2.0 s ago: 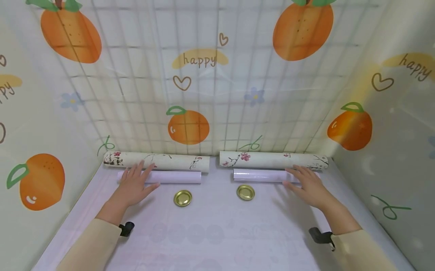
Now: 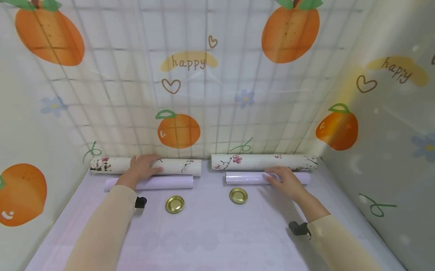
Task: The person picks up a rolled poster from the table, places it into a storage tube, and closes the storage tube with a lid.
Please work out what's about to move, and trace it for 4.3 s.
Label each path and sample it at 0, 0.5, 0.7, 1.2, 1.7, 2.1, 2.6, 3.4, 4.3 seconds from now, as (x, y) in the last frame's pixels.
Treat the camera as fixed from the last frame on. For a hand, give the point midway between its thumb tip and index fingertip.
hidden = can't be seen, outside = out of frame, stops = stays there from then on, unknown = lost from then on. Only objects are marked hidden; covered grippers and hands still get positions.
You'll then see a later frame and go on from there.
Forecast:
white floral storage tube: (145, 166) (147, 168) (147, 168) (150, 169) (151, 169) (151, 166) (145, 166) (132, 172) (129, 181)
left hand: (179, 161) (181, 163) (182, 163) (185, 164) (186, 165) (186, 162) (181, 160) (174, 166) (171, 176)

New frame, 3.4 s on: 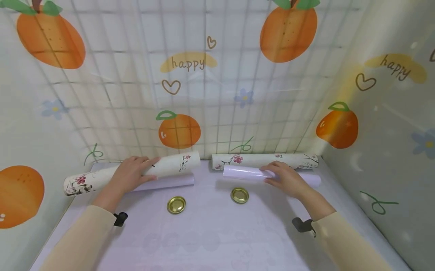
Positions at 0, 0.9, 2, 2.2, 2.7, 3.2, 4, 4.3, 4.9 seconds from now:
white floral storage tube: (133, 172) (130, 182) (131, 190) (131, 190) (133, 193) (135, 195) (140, 196) stops
rolled lavender poster: (272, 176) (271, 174) (266, 174) (263, 174) (259, 176) (254, 178) (241, 178) (241, 178) (234, 178)
left hand: (175, 167) (172, 176) (174, 185) (174, 185) (175, 188) (176, 189) (178, 190) stops
right hand: (274, 174) (273, 172) (268, 173) (266, 174) (262, 175) (258, 177) (250, 177) (248, 178) (240, 180)

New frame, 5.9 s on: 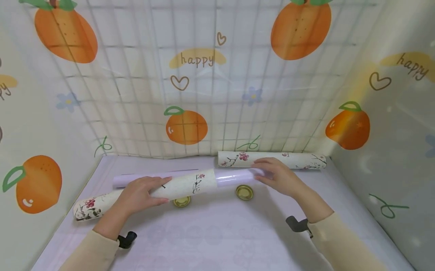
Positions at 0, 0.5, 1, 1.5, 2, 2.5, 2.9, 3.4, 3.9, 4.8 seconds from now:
rolled lavender poster: (233, 178) (232, 179) (226, 180) (218, 181) (213, 182) (213, 183) (212, 183) (211, 182) (226, 182) (232, 185)
right hand: (265, 172) (273, 174) (265, 175) (257, 178) (253, 180) (258, 175) (269, 171) (269, 173) (263, 176) (251, 180)

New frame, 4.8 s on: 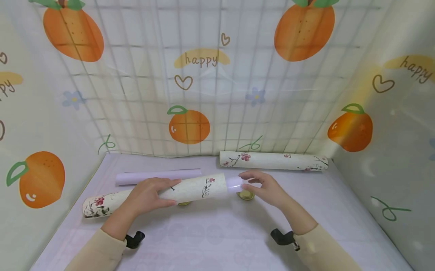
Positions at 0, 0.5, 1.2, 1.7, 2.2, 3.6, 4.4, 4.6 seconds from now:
right hand: (253, 180) (246, 182) (241, 184) (245, 182) (255, 180) (258, 187) (255, 190) (255, 191)

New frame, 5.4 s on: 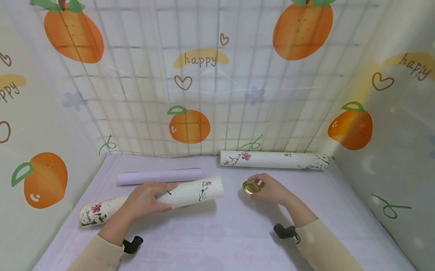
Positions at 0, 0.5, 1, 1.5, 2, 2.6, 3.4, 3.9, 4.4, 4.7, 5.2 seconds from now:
round gold lid: (251, 187) (251, 182) (243, 181) (237, 180) (233, 180) (230, 180) stops
right hand: (260, 187) (261, 182) (252, 180) (248, 178) (244, 177) (241, 178) stops

